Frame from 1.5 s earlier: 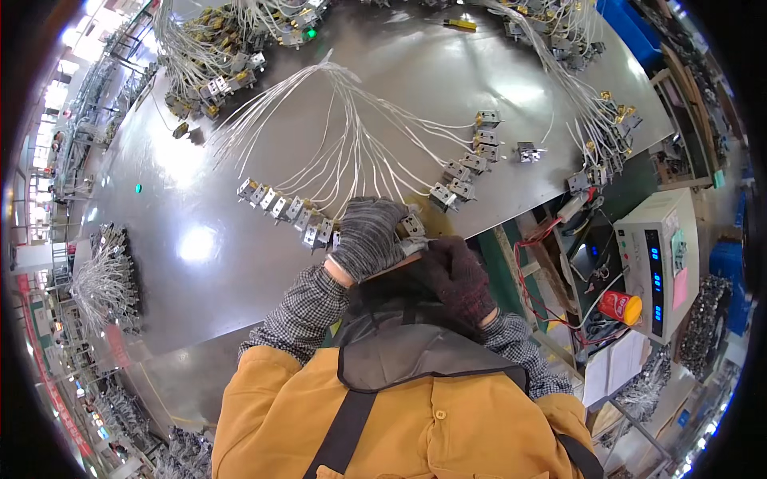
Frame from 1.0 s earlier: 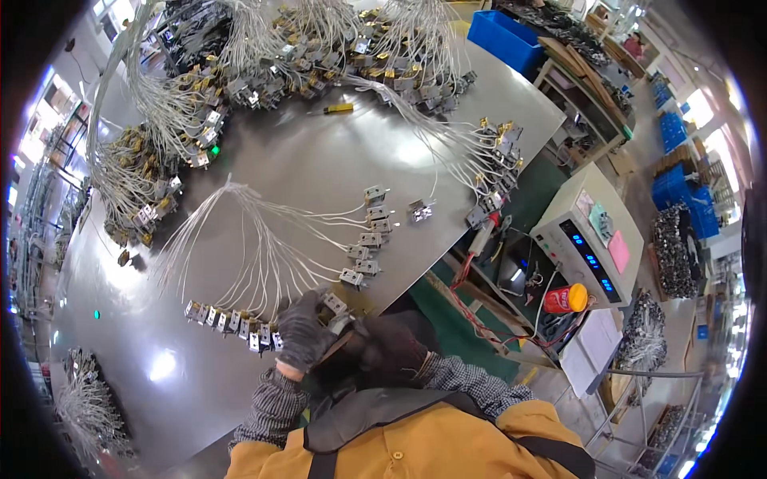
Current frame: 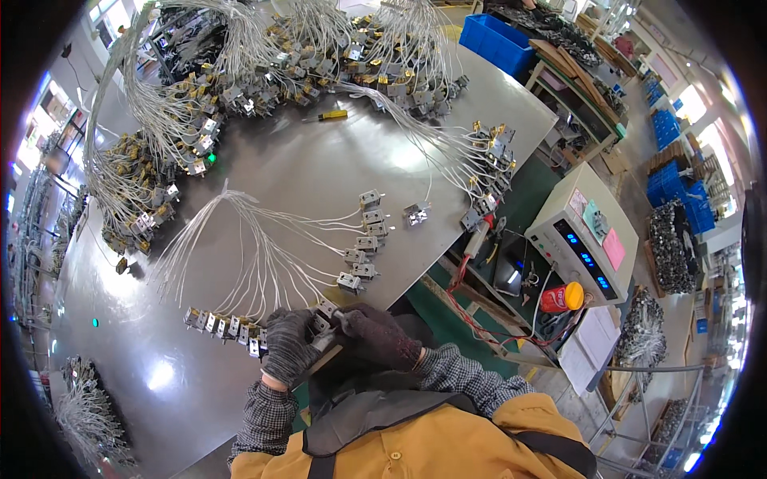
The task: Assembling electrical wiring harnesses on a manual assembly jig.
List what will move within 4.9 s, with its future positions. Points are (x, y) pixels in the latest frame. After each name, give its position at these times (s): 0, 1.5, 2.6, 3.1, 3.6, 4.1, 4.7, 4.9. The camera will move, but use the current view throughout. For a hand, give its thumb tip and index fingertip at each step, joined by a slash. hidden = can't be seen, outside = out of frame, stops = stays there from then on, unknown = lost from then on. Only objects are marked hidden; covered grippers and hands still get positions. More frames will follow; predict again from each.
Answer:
small gray adjusting key with metal shaft: (340, 317) (356, 331) hidden hidden hidden hidden (330, 331) (337, 304)
left hand: (332, 337)/(318, 317) (339, 328)/(324, 306) (333, 329)/(323, 308) (334, 328)/(324, 306) (338, 329)/(324, 309) (339, 328)/(324, 308) (301, 358)/(292, 329) (326, 336)/(313, 319)
right hand: (350, 321)/(340, 315) (354, 337)/(358, 319) (361, 320)/(362, 308) (347, 340)/(346, 322) (350, 340)/(347, 334) (352, 337)/(350, 318) (333, 338)/(327, 337) (345, 308)/(335, 306)

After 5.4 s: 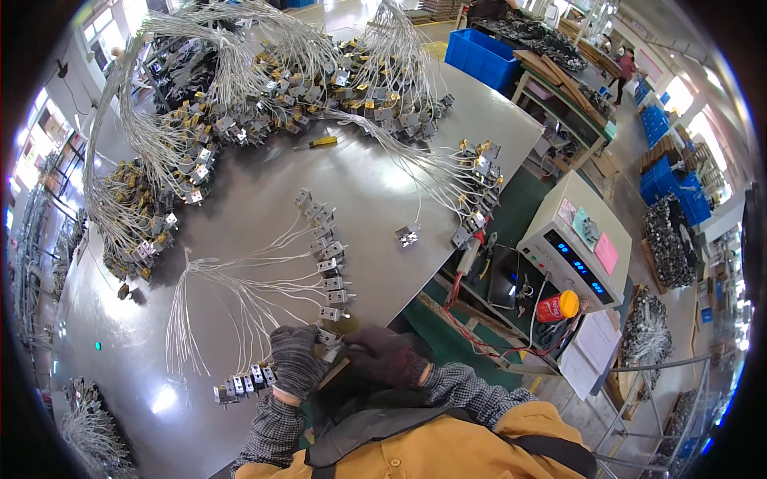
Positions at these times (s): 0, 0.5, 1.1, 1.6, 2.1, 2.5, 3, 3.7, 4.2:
small gray adjusting key with metal shaft: (341, 340) (348, 353) (355, 353) (360, 342) (342, 319) (347, 335) (353, 355) stops
left hand: (336, 350)/(319, 328) (333, 350)/(327, 334) (337, 347)/(324, 335) (334, 356)/(308, 321) (331, 356)/(319, 330) (337, 351)/(322, 327) (336, 353)/(327, 327) (339, 352)/(326, 327) (325, 370)/(309, 348)
right hand: (350, 354)/(348, 338) (352, 355)/(343, 356) (352, 355)/(346, 353) (368, 334)/(350, 343) (349, 318)/(338, 318) (354, 361)/(351, 345) (353, 357)/(343, 353) (351, 360)/(349, 345) (361, 350)/(349, 357)

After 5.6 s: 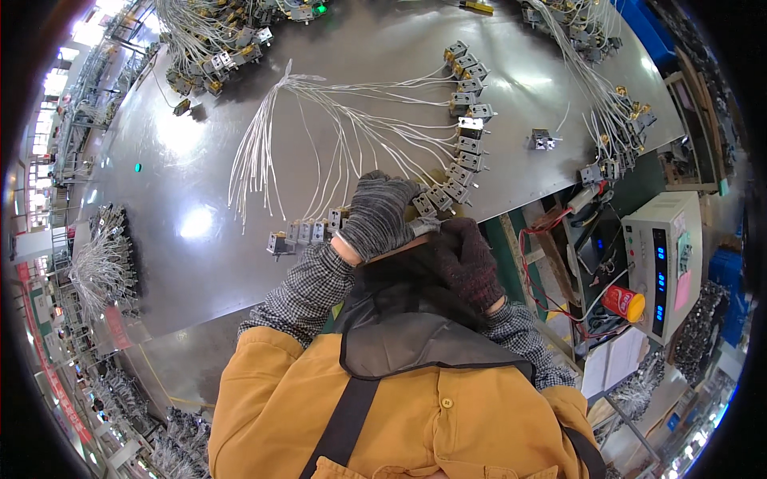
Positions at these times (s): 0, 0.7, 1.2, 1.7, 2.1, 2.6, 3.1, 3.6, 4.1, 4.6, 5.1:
fanned bundle of white wires with metal thermostats: (369, 132) (365, 133) (369, 127) (372, 127) (369, 123) (373, 120) (373, 121) (379, 120) stops
small gray adjusting key with metal shaft: hidden (441, 235) (459, 189) (452, 210) (447, 224) (442, 240) (455, 231) (442, 230) (443, 236) stops
left hand: (428, 230)/(416, 194) (398, 228)/(392, 170) (415, 226)/(413, 192) (423, 218)/(418, 187) (426, 225)/(422, 189) (429, 227)/(413, 193) (417, 228)/(408, 193) (424, 224)/(423, 188) (427, 228)/(423, 193) (430, 225)/(422, 190) (404, 229)/(399, 196)
right hand: (438, 241)/(448, 226) (456, 229)/(430, 241) (471, 191)/(452, 183) (433, 240)/(437, 220) (440, 242)/(446, 225) (435, 250)/(434, 242) (457, 233)/(441, 229) (448, 241)/(449, 227) (439, 244)/(446, 228) (441, 239)/(439, 233) (445, 239)/(435, 238)

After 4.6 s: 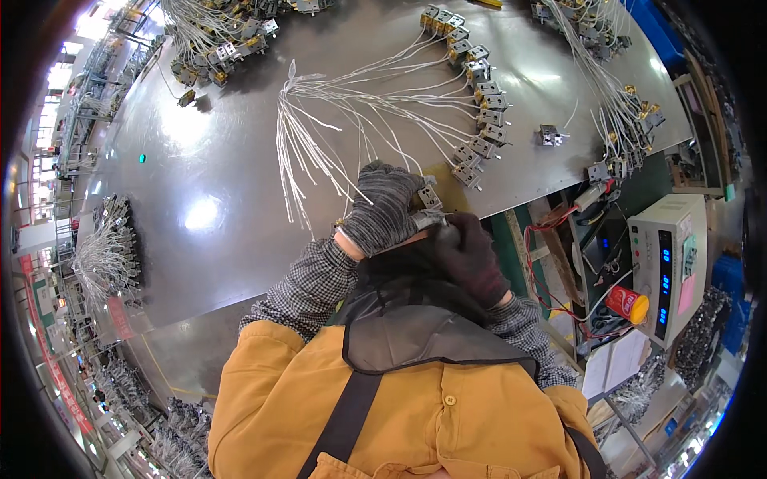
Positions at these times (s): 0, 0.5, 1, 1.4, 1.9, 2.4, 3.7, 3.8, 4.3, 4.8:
fanned bundle of white wires with metal thermostats: (386, 108) (384, 108) (392, 109) (395, 108) (395, 106) (398, 104) (409, 98) stops
left hand: (433, 218)/(425, 182) (407, 221)/(402, 188) (419, 213)/(423, 182) (421, 217)/(419, 185) (427, 221)/(421, 186) (431, 204)/(425, 170) (431, 215)/(422, 184) (431, 216)/(416, 187) (434, 222)/(421, 187) (447, 219)/(428, 182)
right hand: (444, 231)/(442, 226) (448, 232)/(438, 231) (453, 228)/(455, 216) (436, 251)/(440, 229) (445, 230)/(450, 220) (465, 215)/(444, 221) (436, 236)/(441, 215) (443, 240)/(448, 221) (445, 233)/(451, 222) (451, 234)/(449, 234)

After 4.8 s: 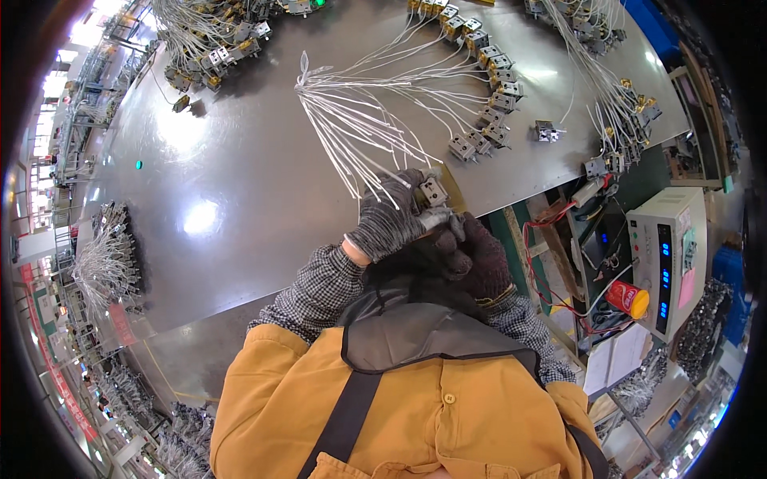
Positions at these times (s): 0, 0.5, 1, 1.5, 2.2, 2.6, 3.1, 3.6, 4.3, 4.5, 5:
fanned bundle of white wires with metal thermostats: (407, 93) (408, 96) (408, 95) (410, 96) (413, 102) (411, 98) (413, 99) (411, 99) (421, 93) (424, 95) (420, 86)
small gray adjusting key with metal shaft: (457, 228) (470, 190) (443, 223) (445, 224) (448, 224) (441, 202) (438, 217) (435, 232) (447, 225) (451, 221) (439, 172)
left hand: (445, 218)/(426, 182) (433, 210)/(421, 183) (424, 214)/(415, 188) (434, 220)/(421, 186) (403, 221)/(400, 173) (410, 216)/(415, 185) (399, 214)/(402, 184) (415, 219)/(399, 194) (423, 220)/(419, 185) (381, 236)/(390, 192) (383, 212)/(383, 196)
right hand: (450, 233)/(447, 233) (487, 192)/(475, 183) (436, 242)/(445, 219) (445, 235)/(449, 221) (458, 226)/(438, 233) (450, 205)/(453, 193) (424, 236)/(428, 214) (428, 242)/(437, 219) (451, 225)/(430, 223) (458, 222)/(442, 223) (446, 174)/(440, 166)

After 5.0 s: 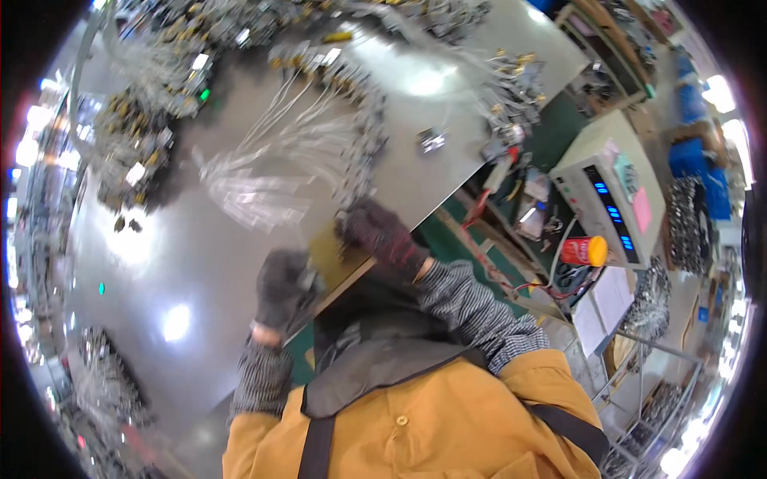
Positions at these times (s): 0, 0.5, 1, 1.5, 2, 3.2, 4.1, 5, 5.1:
fanned bundle of white wires with metal thermostats: (300, 150) (301, 134) (303, 136) (301, 132) (302, 134) (108, 376) (94, 380) stops
bundle of white wires with metal thermostats: (485, 84) (485, 84) (485, 84) (485, 84) (485, 84) (485, 84) (468, 77) (253, 230) (261, 225)
small gray adjusting key with metal shaft: (343, 220) (365, 278) (359, 275) (368, 273) (371, 267) (336, 228) (286, 201) hidden hidden
left hand: (310, 274)/(304, 260) (333, 282)/(324, 252) (342, 273)/(328, 242) (348, 266)/(331, 242) (352, 260)/(336, 237) (83, 375)/(75, 372) (165, 280)/(160, 272) (323, 184)/(308, 179) (331, 182)/(319, 174)
right hand: (349, 220)/(343, 214) (367, 284)/(362, 268) (357, 291)/(358, 271) (366, 278)/(361, 269) (364, 275)/(363, 250) (337, 232)/(334, 227) outside/(467, 10) (297, 89)/(297, 95) (287, 124)/(286, 111)

